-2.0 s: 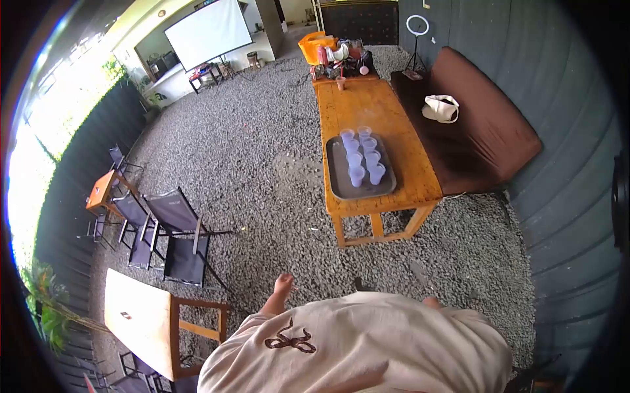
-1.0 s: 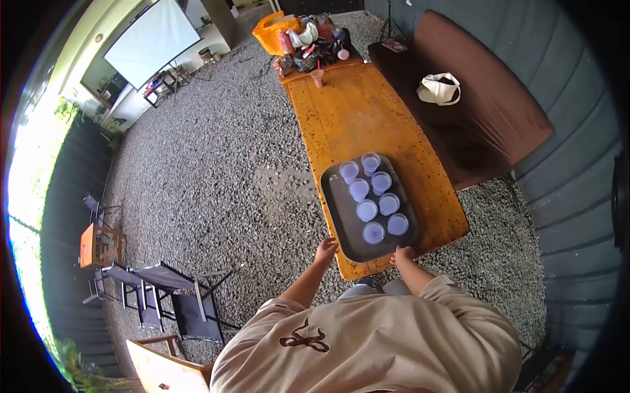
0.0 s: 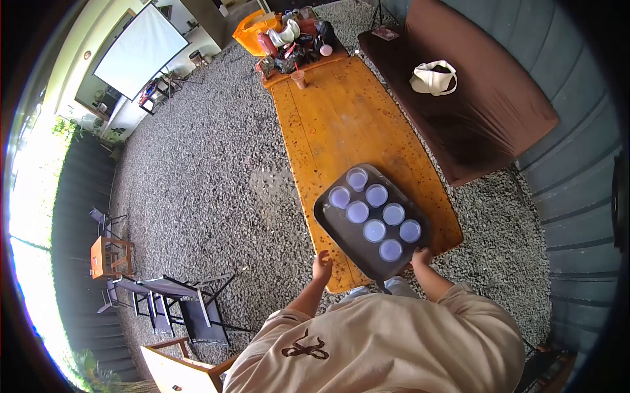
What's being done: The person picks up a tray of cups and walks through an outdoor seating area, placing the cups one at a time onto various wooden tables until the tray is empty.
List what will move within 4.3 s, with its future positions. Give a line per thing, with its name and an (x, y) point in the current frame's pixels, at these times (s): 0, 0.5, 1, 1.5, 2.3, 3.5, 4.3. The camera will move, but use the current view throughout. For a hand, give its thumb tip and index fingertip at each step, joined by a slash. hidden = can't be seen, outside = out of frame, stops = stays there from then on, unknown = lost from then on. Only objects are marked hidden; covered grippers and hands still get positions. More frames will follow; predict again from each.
dark serving tray: (372, 222) (397, 219) (403, 216) (404, 237) (403, 242) (296, 345) (237, 390)
plastic cup of purple drink: (411, 231) (439, 212) (442, 206) (443, 221) (438, 220) (287, 316) (207, 374)
plastic cup of purple drink: (357, 179) (370, 186) (371, 187) (368, 216) (361, 230) (258, 354) outside
plastic cup of purple drink: (340, 197) (362, 211) (365, 213) (367, 244) (366, 257) (283, 366) outside
left hand: (331, 259)/(327, 251) (329, 225)/(328, 217) (351, 208)/(347, 207) (350, 240)/(346, 240) (348, 249)/(345, 255) (269, 377)/(275, 379) outside
right hand: (416, 247)/(417, 251) (450, 221)/(454, 222) (449, 223)/(454, 225) (451, 241)/(454, 242) (451, 236)/(454, 234) (325, 298)/(329, 294) (223, 354)/(224, 351)

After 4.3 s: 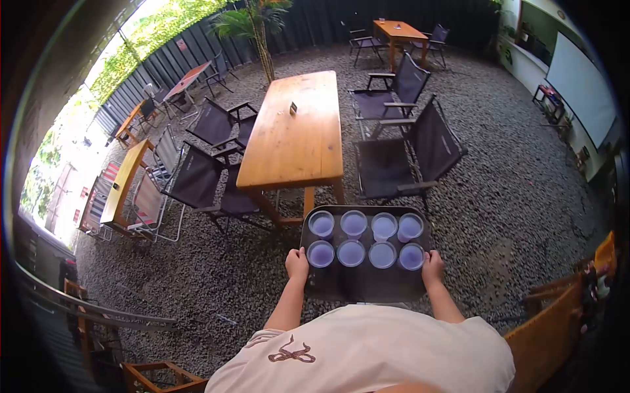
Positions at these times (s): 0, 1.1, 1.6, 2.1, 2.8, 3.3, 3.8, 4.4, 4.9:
dark serving tray: (365, 254) (299, 159) stops
plastic cup of purple drink: (409, 227) (330, 146) (328, 148) (330, 148) (321, 139) (314, 114) stops
plastic cup of purple drink: (321, 224) (274, 149) (276, 152) (277, 153) (273, 144) stops
plastic cup of purple drink: (321, 254) (270, 161) (272, 162) (274, 163) (271, 155) stops
left hand: (302, 248)/(300, 256) (260, 159)/(259, 165) (263, 160)/(261, 166) (263, 162)/(262, 165) (253, 181)/(250, 180) (251, 201)/(249, 200) (250, 210)/(248, 209) (250, 165)/(248, 163) (299, 150)/(305, 136)
right hand: (428, 252)/(430, 254) (340, 155)/(342, 157) (337, 155)/(341, 156) (341, 157)/(343, 158) (317, 139)/(314, 130) (309, 113)/(308, 106) (304, 113)/(304, 105) (319, 134)/(323, 126) (316, 153)/(314, 139)

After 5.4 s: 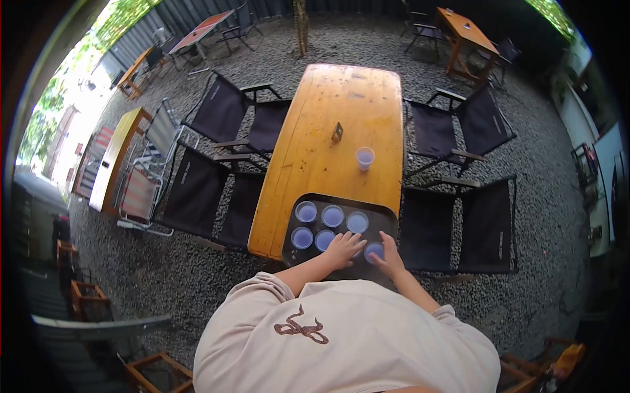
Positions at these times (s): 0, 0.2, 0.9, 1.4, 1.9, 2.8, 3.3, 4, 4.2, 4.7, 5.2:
dark serving tray: (341, 235) (341, 235) (345, 242) (349, 246) (330, 255) (186, 310) (157, 326) (141, 348) (135, 359) (124, 368) (120, 376)
plastic cup of purple drink: (306, 212) (306, 212) (311, 218) (314, 222) (284, 239) (159, 320) (150, 353) (142, 375) (137, 382) (127, 390) outside
plastic cup of purple drink: (302, 238) (302, 238) (308, 245) (311, 249) (289, 268) (174, 337) (164, 357) (149, 374) (143, 380) (133, 388) (127, 392)
left hand: (353, 259)/(364, 242) (340, 245)/(340, 237) (293, 253)/(288, 250) (297, 249)/(293, 246) (277, 270)/(271, 268) (179, 348)/(178, 349) (177, 367)/(179, 371) (164, 382)/(167, 386) (154, 389)/(156, 391) outside outside
right hand: (372, 255)/(385, 233) (393, 244)/(405, 233) (396, 245)/(402, 241) (400, 246)/(403, 245) (383, 239)/(386, 237) (198, 266)/(202, 263) (142, 284)/(144, 280) (122, 314)/(123, 312) (118, 326)/(119, 323) (108, 343)/(109, 340) (106, 355)/(106, 353)

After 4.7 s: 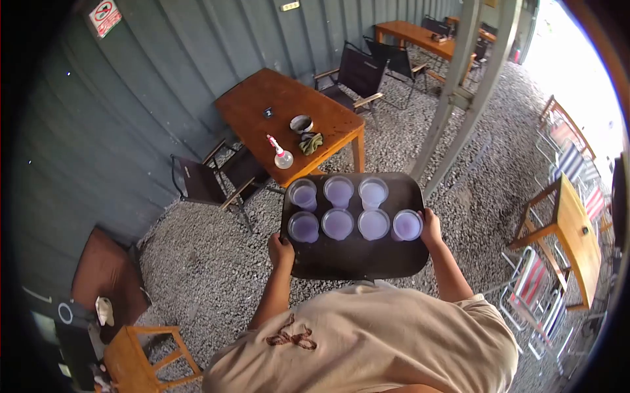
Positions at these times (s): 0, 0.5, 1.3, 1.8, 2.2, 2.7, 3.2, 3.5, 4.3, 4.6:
dark serving tray: (354, 226) (342, 157) (351, 113) (352, 116) (354, 117) (348, 118) (349, 122) (349, 121) (349, 118) (349, 123)
plastic cup of purple drink: (303, 194) (295, 146) (326, 117) (325, 134) (328, 136) (321, 137) (322, 119) (314, 109) (291, 101) (291, 102)
plastic cup of purple drink: (303, 227) (301, 164) (331, 125) (338, 132) (342, 132) (334, 132) (334, 137) (334, 136) (333, 131) (332, 138)
left hand: (284, 238)/(280, 236) (285, 177)/(280, 177) (313, 126)/(310, 125) (330, 141)/(325, 141) (333, 140)/(329, 139) (324, 143)/(322, 144) (329, 105)/(321, 99) (320, 95)/(313, 92) (298, 90)/(287, 86) (314, 123)/(306, 130)
right hand: (420, 213)/(423, 212) (395, 139)/(399, 141) (395, 98)/(393, 102) (376, 98)/(377, 98) (377, 100)/(378, 100) (373, 101)/(374, 102) (372, 102)/(373, 102) (372, 102)/(373, 102) (371, 100)/(372, 101) (371, 106)/(373, 108)

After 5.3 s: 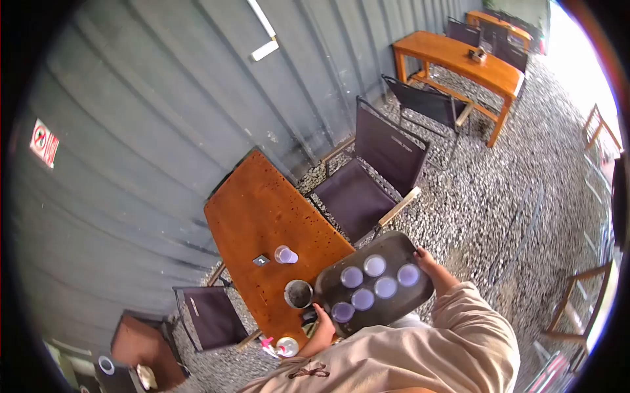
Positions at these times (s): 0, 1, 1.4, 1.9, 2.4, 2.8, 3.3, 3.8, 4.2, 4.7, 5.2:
dark serving tray: (374, 284) (461, 248) (511, 232) (537, 218) (558, 168) (563, 144) (549, 108) (524, 83) (514, 87) (506, 84) (505, 82)
plastic cup of purple drink: (343, 311) (418, 240) (478, 211) (509, 192) (534, 149) (542, 126) (530, 97) (506, 76) (499, 78) (495, 76) (491, 85)
left hand: (312, 305)/(321, 306) (407, 219)/(412, 224) (475, 190)/(472, 194) (508, 171)/(507, 177) (531, 132)/(529, 136) (540, 114)/(539, 118) (525, 84)/(526, 88) (501, 65)/(502, 69) (493, 69)/(495, 74) (489, 67)/(491, 71) (496, 63)/(487, 63)
right hand: (413, 253)/(414, 252) (512, 250)/(514, 247) (548, 250)/(547, 250) (565, 244)/(563, 245) (582, 198)/(580, 200) (585, 168)/(583, 170) (571, 122)/(570, 124) (547, 95)/(546, 97) (534, 91)/(534, 93) (524, 85)/(524, 87) (523, 85)/(525, 88)

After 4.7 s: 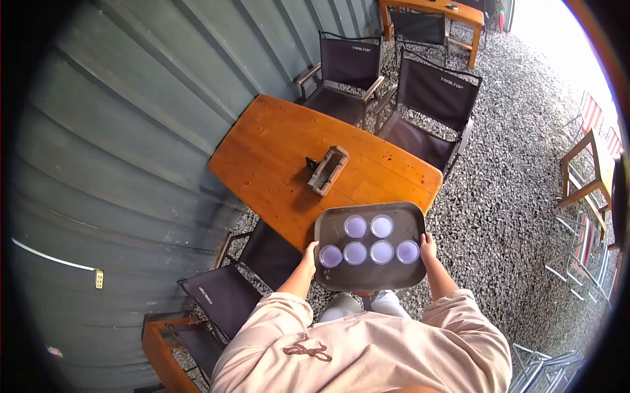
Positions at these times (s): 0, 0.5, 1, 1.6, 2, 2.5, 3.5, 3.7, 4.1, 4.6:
dark serving tray: (370, 247) (366, 246) (365, 246) (365, 246) (365, 246) (368, 246) (456, 354) (463, 385) outside outside
plastic cup of purple drink: (331, 256) (333, 256) (315, 242) (281, 186) (281, 188) (281, 188) hidden hidden hidden hidden
left hand: (317, 242)/(325, 245) (326, 242)/(314, 229) (316, 252)/(315, 233) (286, 191)/(280, 179) (291, 198)/(276, 177) (324, 245)/(314, 240) (452, 308)/(452, 310) (483, 340)/(479, 345) (510, 370)/(508, 369) outside
right hand: (422, 235)/(424, 233) (420, 238)/(425, 237) (430, 281)/(441, 282) (412, 306)/(424, 302) (412, 300)/(422, 295) (422, 254)/(425, 251) outside outside outside outside

